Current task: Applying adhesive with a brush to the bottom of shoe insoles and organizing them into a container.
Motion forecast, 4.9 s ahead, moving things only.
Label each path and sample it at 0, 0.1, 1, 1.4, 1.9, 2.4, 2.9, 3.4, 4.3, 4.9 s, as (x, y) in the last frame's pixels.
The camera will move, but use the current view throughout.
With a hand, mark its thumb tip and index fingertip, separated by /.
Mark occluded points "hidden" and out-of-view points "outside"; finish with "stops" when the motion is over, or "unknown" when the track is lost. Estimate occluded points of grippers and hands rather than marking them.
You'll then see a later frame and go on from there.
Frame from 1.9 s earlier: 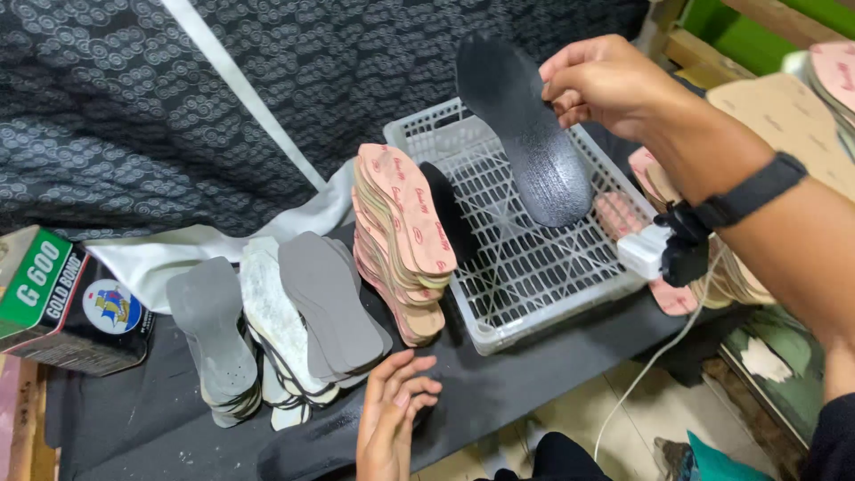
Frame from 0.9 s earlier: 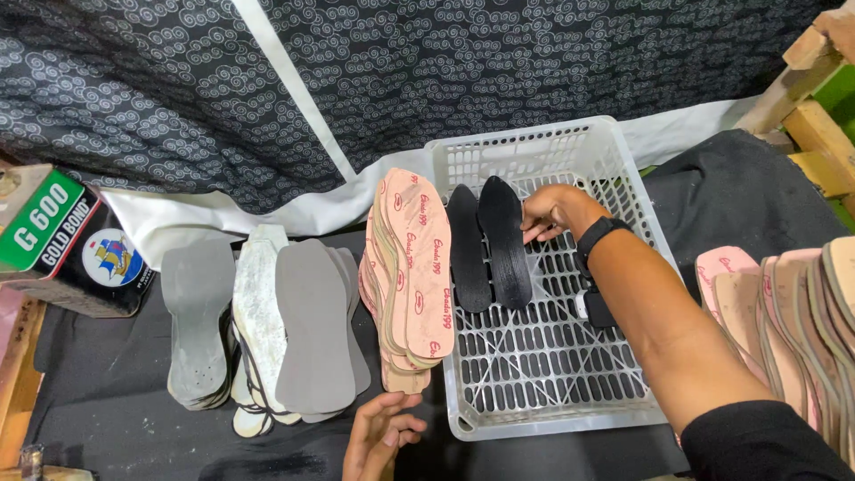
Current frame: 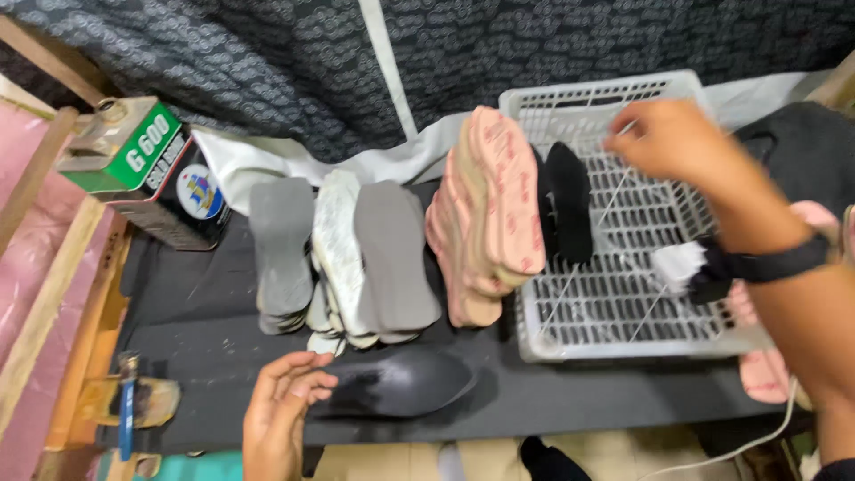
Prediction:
black insole: (394, 383) (394, 383) (394, 383) (374, 376) (330, 402) outside outside outside outside outside
blue-handled glue brush: (127, 405) (127, 405) (127, 405) (127, 405) (127, 405) (127, 405) (127, 405) (119, 400) (121, 421) (111, 427)
left hand: (301, 384)/(307, 355) (264, 394)/(272, 368) outside outside outside outside outside outside outside outside
right hand: (609, 144)/(620, 131) (641, 146)/(648, 132) (399, 440)/(377, 390) (400, 430)/(378, 377) (336, 478)/(321, 434) outside (122, 453)/(69, 449) (102, 440)/(66, 437) (81, 448)/(73, 439) (70, 454)/(60, 445)

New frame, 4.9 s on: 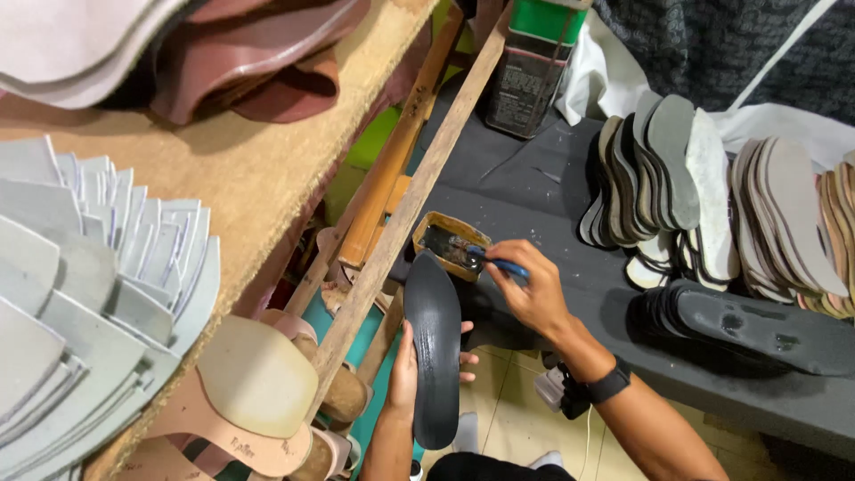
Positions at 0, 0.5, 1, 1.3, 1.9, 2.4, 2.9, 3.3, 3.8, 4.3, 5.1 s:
black insole: (434, 350) (443, 351) (480, 356) (513, 358) (572, 378) (657, 429) (700, 480) (683, 479) outside outside (640, 479)
blue-handled glue brush: (492, 259) (511, 252) (556, 284) (587, 295) (653, 357) (776, 390) (848, 443) outside outside outside outside
left hand: (403, 323)/(452, 314) (409, 324)/(458, 310) (452, 325)/(497, 328) (480, 323)/(535, 327) (553, 335)/(598, 350) (633, 381)/(675, 415) (669, 426)/(716, 429) (652, 423)/(704, 425) (636, 431)/(680, 449) (622, 428)/(671, 443) (612, 419)/(657, 407)
right hand: (490, 266)/(490, 253) (522, 257)/(519, 249) (567, 293)/(566, 280) (590, 307)/(598, 295) (662, 381)/(673, 368) (781, 416)/(811, 407) outside outside outside outside outside

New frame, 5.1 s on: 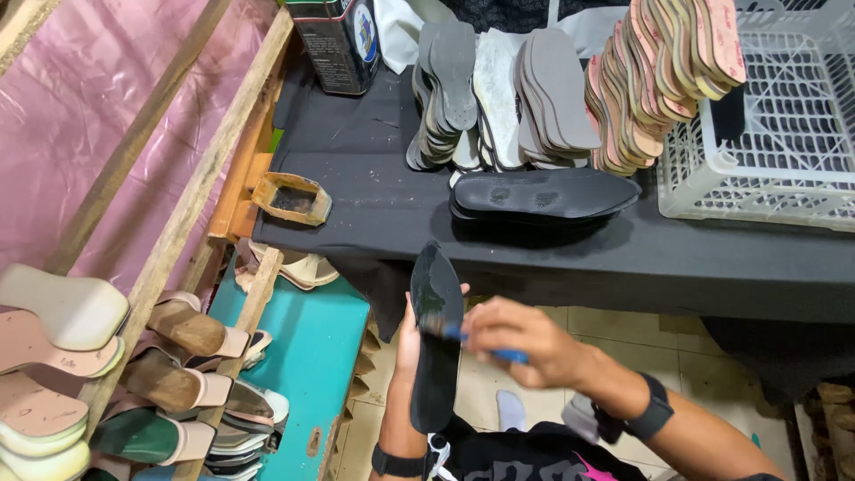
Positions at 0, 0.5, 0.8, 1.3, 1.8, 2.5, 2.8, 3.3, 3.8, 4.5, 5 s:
black insole: (436, 337) (430, 317) (438, 311) (432, 302) (417, 298) (411, 296) (406, 293) (409, 288) (408, 284) (410, 273) (400, 270)
blue-handled glue brush: (473, 339) (470, 353) (480, 298) (469, 317) (448, 364) (433, 337) (424, 395) (422, 386) (427, 350) (442, 322) (457, 317)
left hand: (404, 294)/(452, 278) (389, 272)/(445, 260) (404, 266)/(452, 252) (398, 259)/(441, 244) (388, 257)/(432, 245) (380, 254)/(430, 245) (376, 253)/(419, 241) (380, 247)/(422, 234) (378, 244)/(422, 231) (379, 234)/(427, 223) (369, 232)/(413, 218)
right hand: (485, 354)/(478, 351) (473, 377)/(468, 363) (483, 316)/(478, 302) (469, 334)/(465, 321) (460, 381)/(449, 373) (439, 362)/(429, 349) (438, 424)/(418, 415) (433, 415)/(415, 400) (434, 369)/(428, 360) (449, 341)/(437, 330) (455, 334)/(455, 322)

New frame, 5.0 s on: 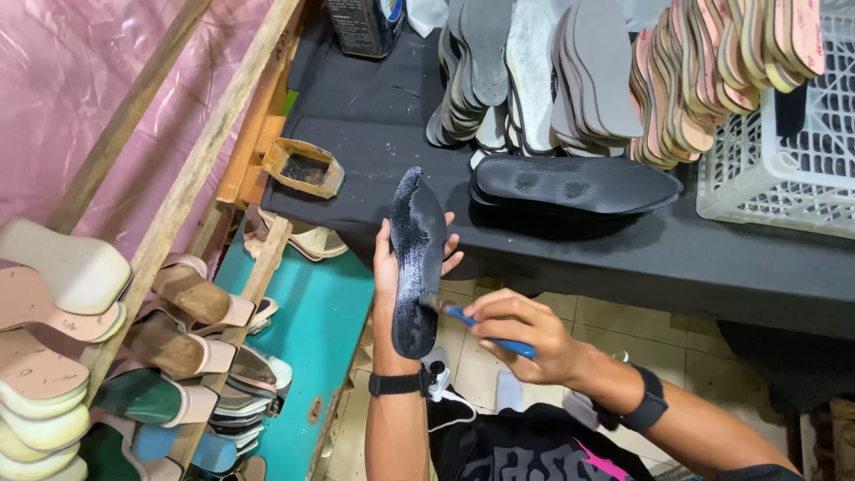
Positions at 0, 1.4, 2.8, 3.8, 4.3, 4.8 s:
black insole: (417, 263) (366, 276) (362, 273) (369, 288) (381, 305) (391, 314)
blue-handled glue brush: (481, 327) (391, 266) (398, 280) (405, 268) (440, 244) (413, 313)
left hand: (387, 220)/(435, 208) (339, 224)/(397, 228) (335, 223)/(394, 222) (351, 235)/(403, 238) (368, 254)/(413, 260) (380, 260)/(420, 276)
right hand: (477, 345)/(478, 333) (393, 279)/(393, 267) (402, 288)/(398, 275) (412, 287)/(396, 272) (445, 250)/(440, 241) (413, 330)/(404, 316)

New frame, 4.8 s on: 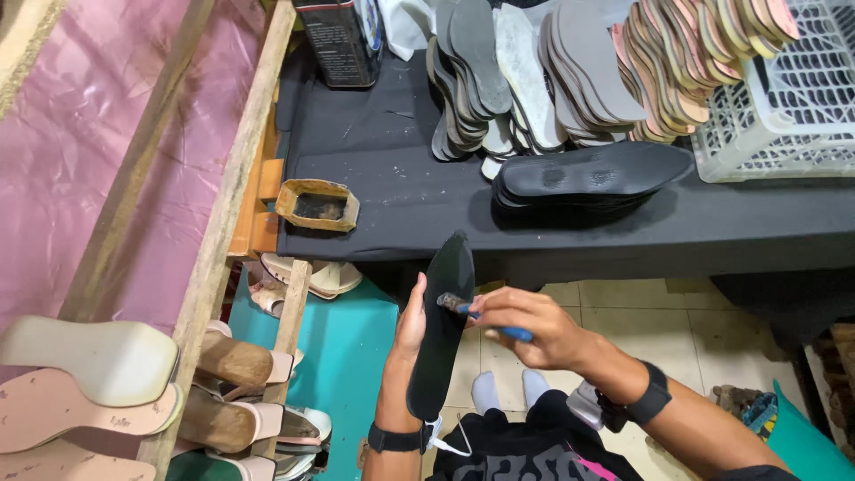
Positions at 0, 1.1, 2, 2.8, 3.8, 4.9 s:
black insole: (442, 326) (456, 331) (455, 336) (452, 324) (402, 310) (336, 313)
blue-handled glue brush: (485, 318) (536, 254) (525, 277) (519, 335) (426, 354) (419, 263)
left hand: (421, 275)/(461, 284) (438, 275)/(482, 287) (436, 277)/(481, 292) (427, 273)/(474, 281) (365, 271)/(408, 256) (291, 292)/(318, 258)
right hand: (488, 335)/(478, 322) (541, 259)/(535, 249) (527, 297)/(523, 284) (521, 345)/(518, 336) (435, 375)/(429, 368) (426, 258)/(420, 255)

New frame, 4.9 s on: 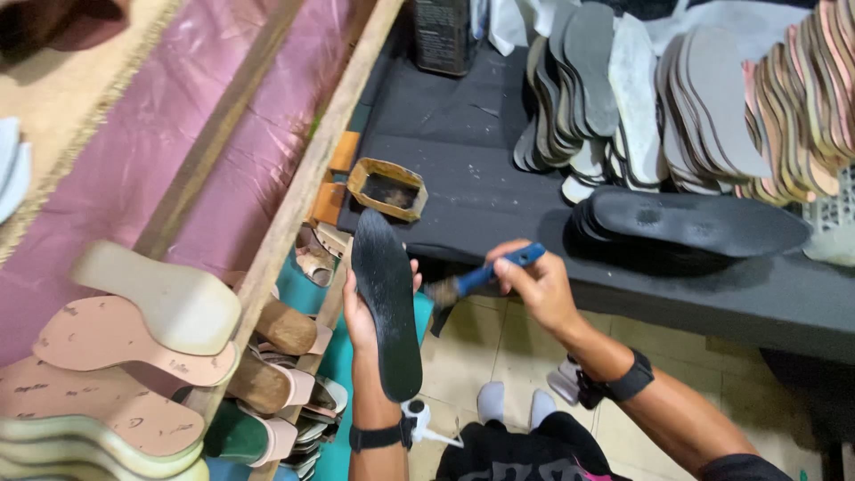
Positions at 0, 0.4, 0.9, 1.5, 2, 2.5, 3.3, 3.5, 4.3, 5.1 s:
black insole: (387, 303) (380, 325) (390, 320) (527, 303) outside outside outside outside outside outside
blue-handled glue brush: (486, 274) (407, 183) (404, 191) (396, 186) stops
left hand: (348, 272)/(381, 244) (337, 291)/(371, 266) (348, 283)/(383, 262) (490, 250)/(543, 244) (843, 265)/outside outside outside outside outside/(853, 203) (801, 232)/(802, 223)
right hand: (495, 271)/(488, 265) (405, 202)/(390, 183) (413, 247)/(387, 209) (579, 308)/(567, 291) outside outside outside outside outside outside

